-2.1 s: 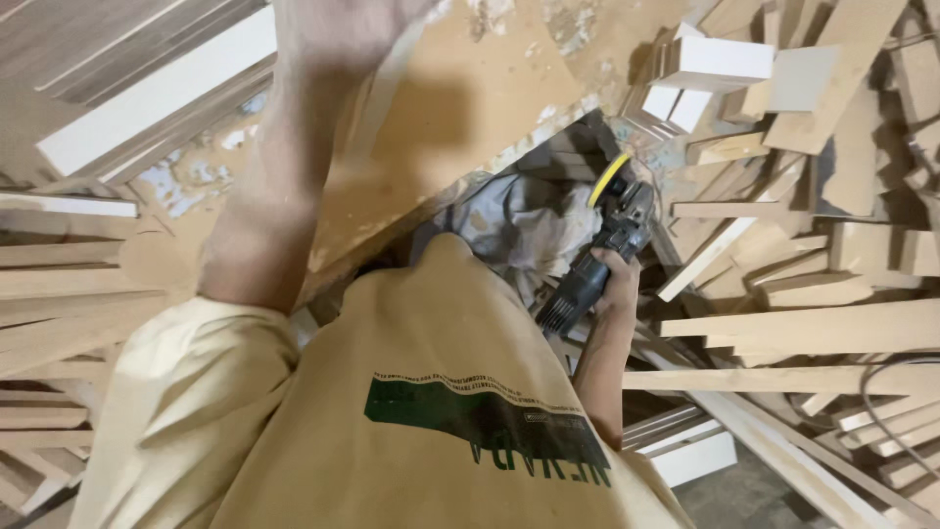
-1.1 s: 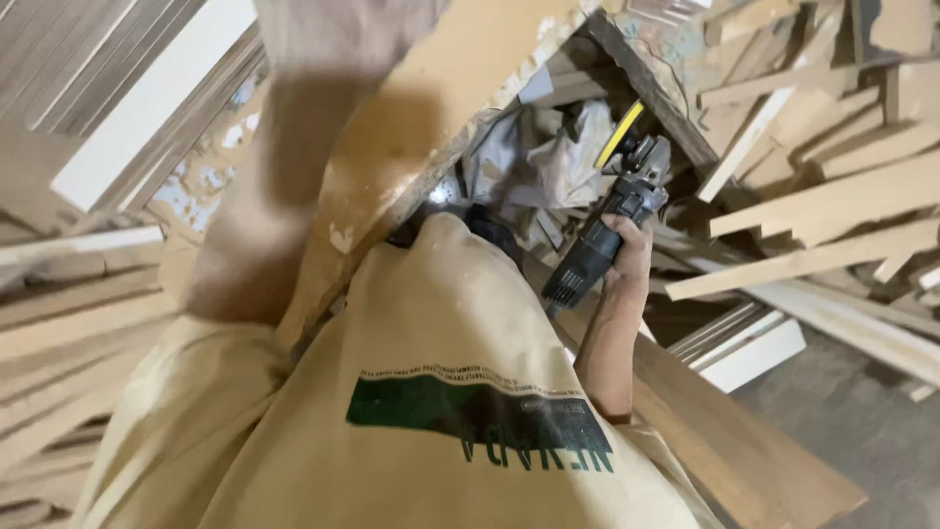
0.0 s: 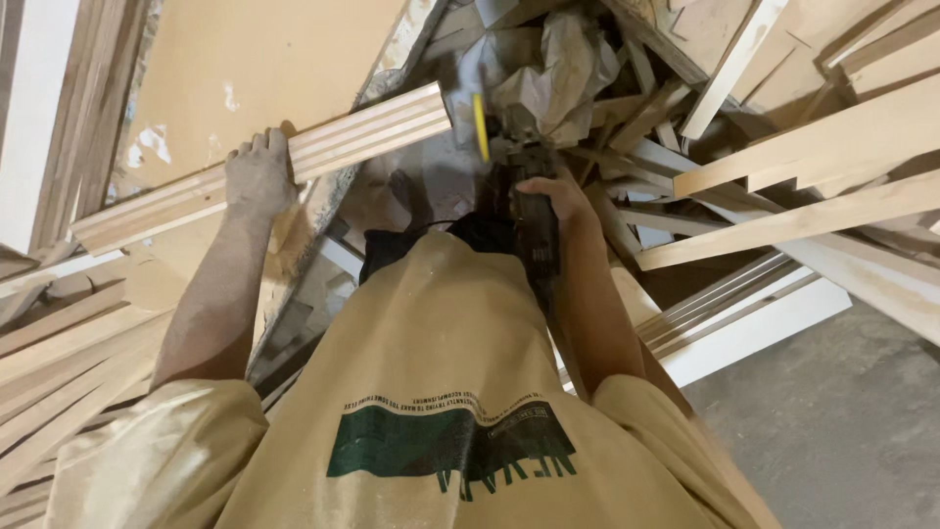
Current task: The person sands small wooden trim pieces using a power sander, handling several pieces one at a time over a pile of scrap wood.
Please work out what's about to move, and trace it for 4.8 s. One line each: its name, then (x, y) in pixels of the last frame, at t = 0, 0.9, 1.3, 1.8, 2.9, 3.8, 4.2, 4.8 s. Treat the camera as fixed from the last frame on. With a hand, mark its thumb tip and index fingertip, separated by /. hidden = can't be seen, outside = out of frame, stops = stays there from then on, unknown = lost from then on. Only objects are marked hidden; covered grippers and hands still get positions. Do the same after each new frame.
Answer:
black power sander with yellow disc: (532, 206) (527, 208) (429, 254) (531, 214) (518, 168) (515, 165) (522, 179) (523, 177)
left hand: (301, 189)/(276, 143) (313, 139)/(296, 136) (310, 170)/(299, 134) (334, 177)/(300, 131) (315, 174)/(275, 148) stops
right hand: (522, 192)/(520, 177) (523, 196)/(513, 180) (413, 252)/(429, 228) (521, 192)/(526, 193) (500, 165)/(500, 142) (493, 169)/(497, 149) (495, 190)/(500, 171) (500, 180)/(508, 163)

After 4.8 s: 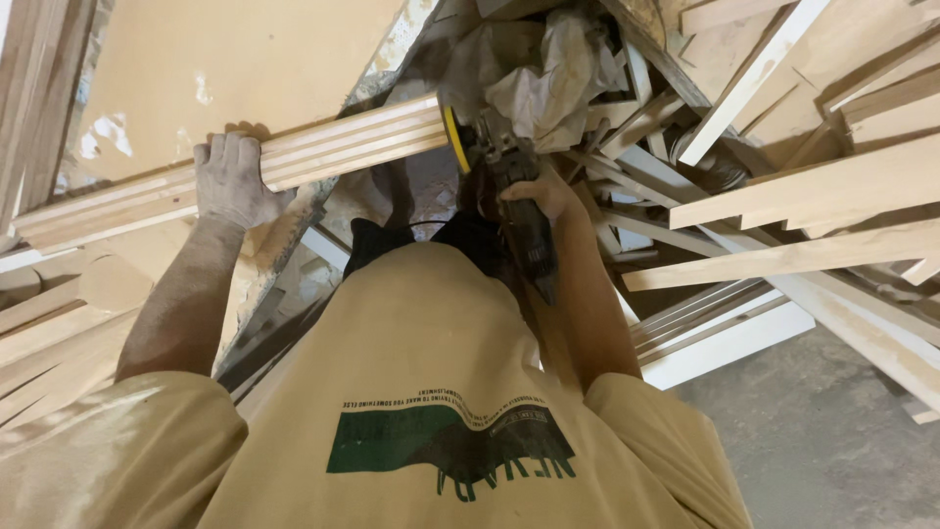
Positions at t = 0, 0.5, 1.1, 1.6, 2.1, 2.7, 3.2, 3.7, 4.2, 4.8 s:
black power sander with yellow disc: (517, 194) (520, 200) (523, 202) (576, 194) (595, 201) (604, 189) (613, 185) (540, 210) (503, 203) (502, 200)
bundle of wooden trim strips: (235, 172) (234, 175) (239, 171) (228, 164) (79, 182) (193, 232) (199, 205) (209, 208) (238, 188) (250, 182)
left hand: (295, 179)/(257, 155) (293, 182)/(258, 153) (297, 183)/(259, 152) (266, 196)/(227, 144) (53, 104)/outside (179, 216)/(213, 245) (170, 180)/(200, 207) (168, 182)/(177, 194) (274, 169)/(248, 165) (273, 167)/(247, 168)
right hand: (494, 198)/(501, 176) (497, 205)/(503, 178) (491, 212)/(503, 186) (559, 207)/(564, 181) (599, 206)/(587, 185) (610, 190)/(585, 180) (606, 203)/(610, 188) (535, 215)/(527, 215) (481, 221)/(484, 193) (482, 210)/(492, 169)

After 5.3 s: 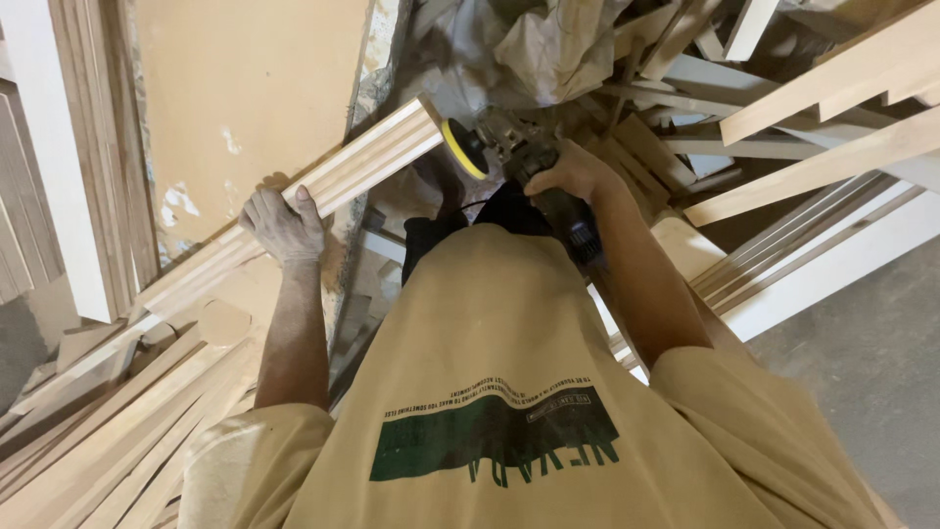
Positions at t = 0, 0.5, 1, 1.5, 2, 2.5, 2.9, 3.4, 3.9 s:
black power sander with yellow disc: (540, 176) (537, 170) (530, 162) (573, 170) (554, 179) (535, 177) (531, 174) (525, 159) (531, 165)
left hand: (305, 192)/(286, 199) (304, 191)/(283, 202) (303, 189)/(283, 198) (305, 188)/(279, 188) (329, 208)/(256, 172) (334, 209)/(276, 185) (326, 209)/(274, 188) stops
right hand: (517, 195)/(520, 156) (523, 187)/(528, 139) (508, 178)/(509, 138) (553, 171)/(551, 144) (556, 195)/(566, 154) (515, 190)/(527, 156) (504, 189)/(519, 156) (509, 163)/(516, 136) (513, 170)/(517, 139)

